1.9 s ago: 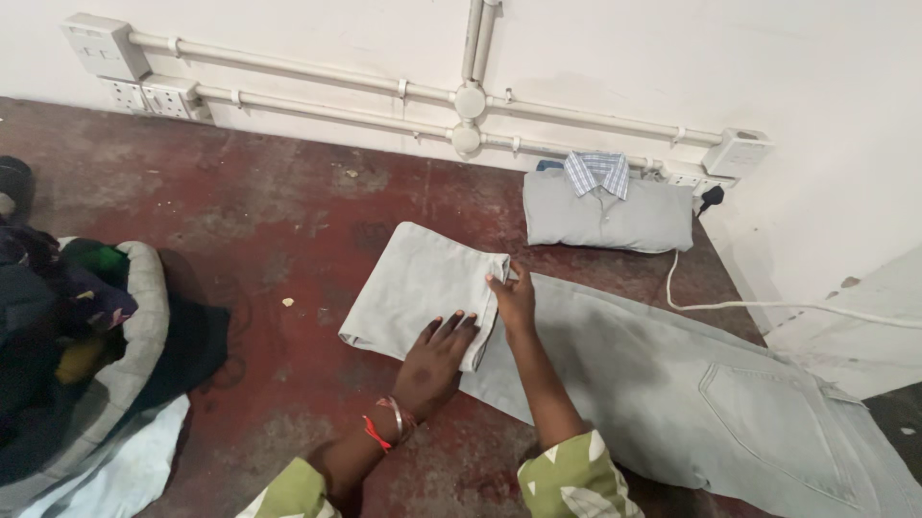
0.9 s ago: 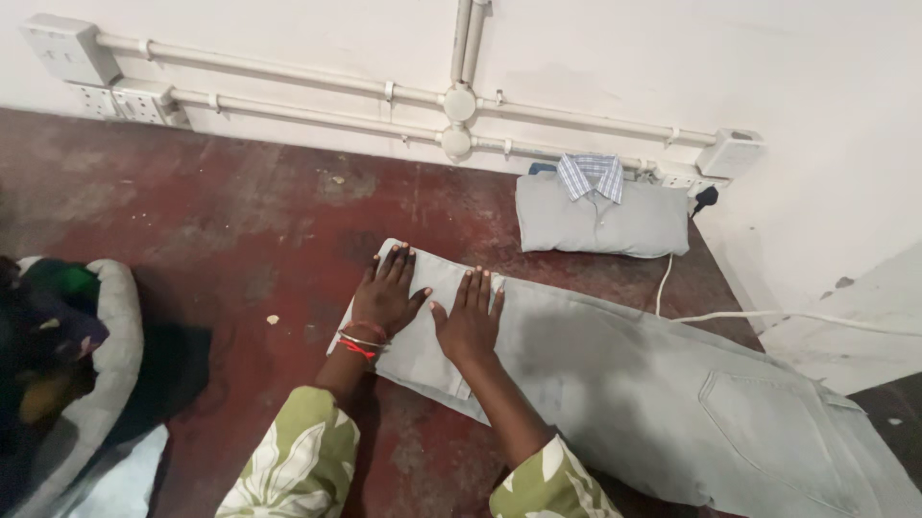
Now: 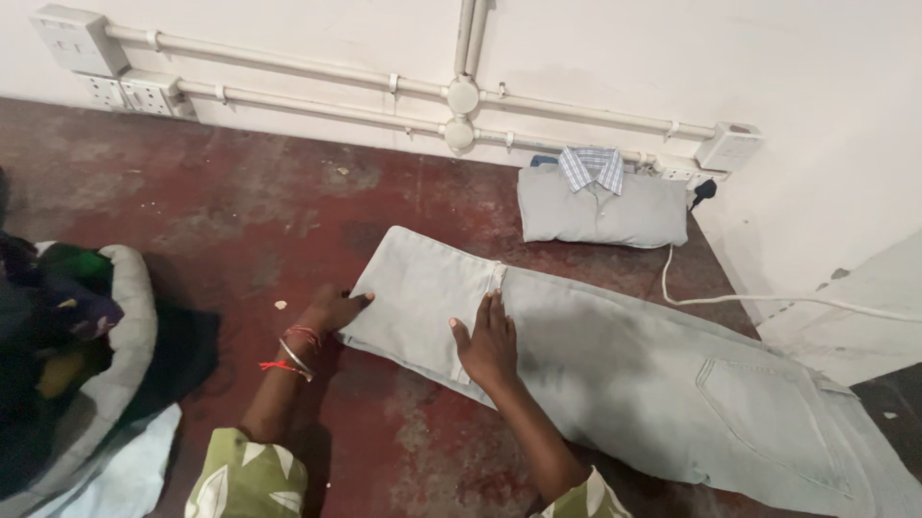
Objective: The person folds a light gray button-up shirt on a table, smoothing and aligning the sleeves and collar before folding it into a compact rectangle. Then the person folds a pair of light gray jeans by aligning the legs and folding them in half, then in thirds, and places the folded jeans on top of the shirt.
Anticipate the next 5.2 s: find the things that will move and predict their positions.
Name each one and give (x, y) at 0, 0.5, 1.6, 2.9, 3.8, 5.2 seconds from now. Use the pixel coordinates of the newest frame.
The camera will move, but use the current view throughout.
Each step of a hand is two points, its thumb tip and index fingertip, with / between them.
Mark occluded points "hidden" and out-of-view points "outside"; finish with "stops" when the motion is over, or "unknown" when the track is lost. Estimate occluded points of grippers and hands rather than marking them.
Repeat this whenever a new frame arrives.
light gray jeans: (617, 368) (552, 351) (416, 346) (416, 342) (401, 332) (395, 329)
left hand: (371, 298)/(359, 301) (285, 269)/(276, 270) (316, 281)/(317, 275) (388, 283)/(375, 254) (453, 425)/(482, 401) (431, 423)/(437, 405)
right hand: (452, 324)/(490, 294) (382, 314)/(417, 284) (460, 278)/(461, 280) (503, 305)/(513, 270) (665, 337)/(690, 329) (669, 344)/(683, 351)

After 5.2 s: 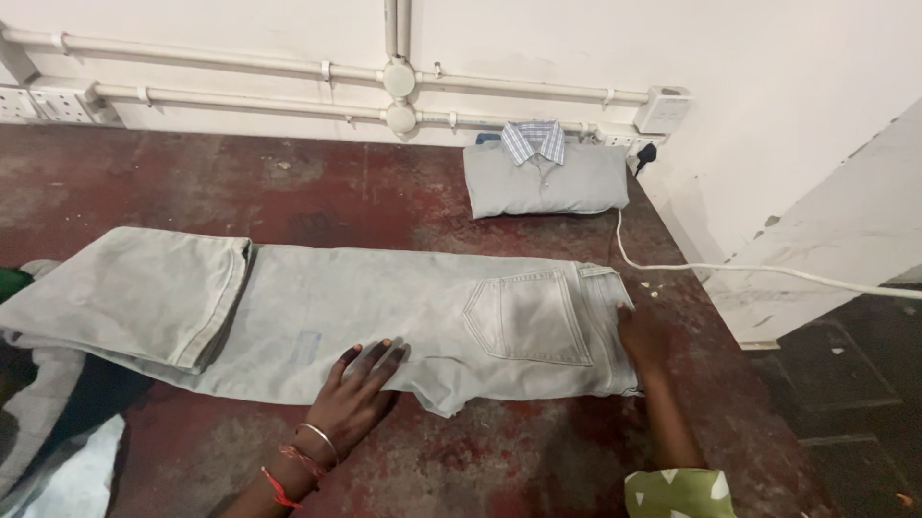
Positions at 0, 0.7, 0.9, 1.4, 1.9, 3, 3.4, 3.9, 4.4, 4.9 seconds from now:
light gray jeans: (353, 317) (356, 317) (355, 322) (365, 330) (365, 330) (397, 338) (410, 335) (463, 341) stops
left hand: (391, 403)/(396, 384) (385, 441)/(400, 420) (447, 375)/(452, 362) (485, 382)/(477, 336) (417, 314)/(384, 274) (175, 349)/(153, 378) (236, 332)/(199, 300) (295, 375)/(313, 341) (282, 382)/(308, 336) (312, 365)/(320, 320)
right hand: (622, 306)/(636, 312) (606, 306)/(631, 290) (551, 296)/(579, 269) (526, 312)/(554, 281) (546, 300)/(572, 269) (218, 378)/(219, 328) (273, 318)/(269, 300) (423, 291)/(445, 274) (425, 315)/(433, 264) (425, 312)/(438, 264)

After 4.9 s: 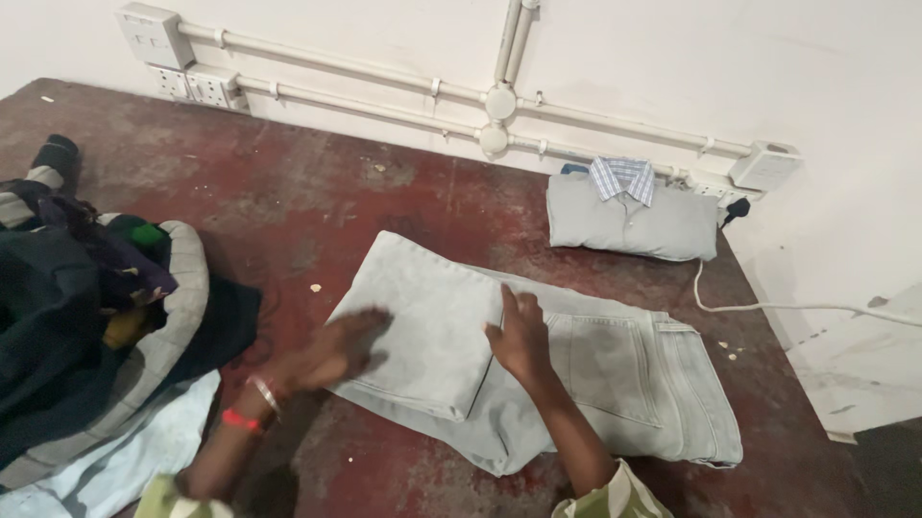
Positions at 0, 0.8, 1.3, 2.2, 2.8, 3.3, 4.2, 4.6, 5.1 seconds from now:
light gray jeans: (521, 366) (514, 361) (513, 367) (460, 350) (452, 335) (425, 322) (432, 333) (425, 334) (426, 319)
left hand: (374, 358)/(388, 317) (417, 278)/(401, 238) (383, 297)/(339, 266) (294, 269)/(261, 261) (369, 325)/(335, 286) (371, 252)/(349, 230) (381, 261)/(371, 271) (392, 286)/(368, 249) (447, 362)/(427, 302)
right hand: (483, 328)/(504, 284) (431, 310)/(464, 277) (437, 323)/(476, 288) (431, 343)/(442, 321) (450, 269)/(470, 254) (472, 261)/(512, 220) (474, 284)/(470, 280) (451, 305)/(459, 296) (456, 211)/(465, 185)

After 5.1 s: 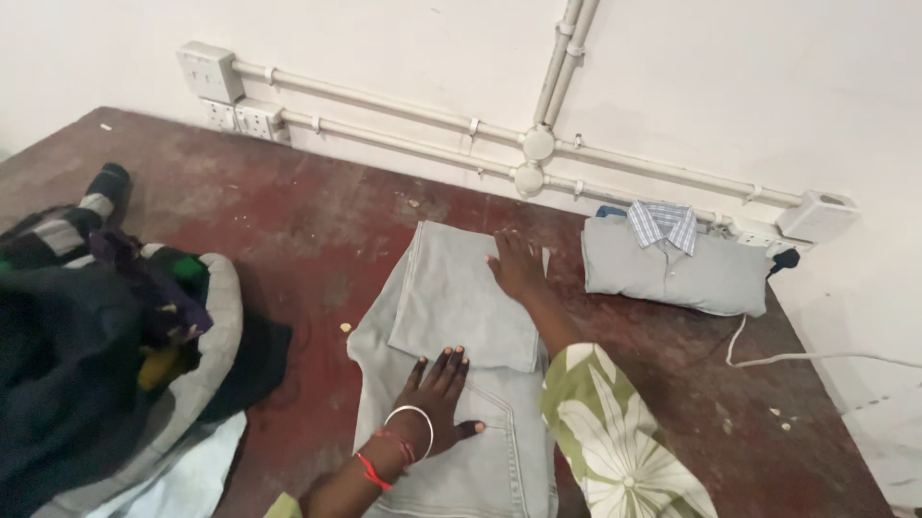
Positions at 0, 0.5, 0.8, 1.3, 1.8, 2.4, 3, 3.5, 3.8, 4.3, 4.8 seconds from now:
light gray jeans: (458, 374) (457, 367) (462, 363) (486, 336) (484, 382) (490, 409) (492, 410) (496, 412) (495, 423) (493, 431) (487, 416)
left hand: (482, 426)/(461, 359) (484, 424)/(462, 358) (488, 420)/(464, 352) (497, 343)/(484, 303) (365, 307)/(417, 316) (436, 410)/(425, 372) (462, 468)/(450, 442) (443, 456)/(433, 412) (426, 438)/(415, 399) (414, 339)/(389, 304) (477, 336)/(449, 299)
right hand: (489, 259)/(499, 232) (500, 265)/(506, 227) (503, 246)/(510, 224) (547, 236)/(539, 212) (557, 389)/(539, 353) (530, 462)/(518, 410) (524, 446)/(493, 397) (513, 486)/(480, 443) (503, 513)/(474, 465) (473, 500)/(475, 464) (487, 351)/(510, 315)

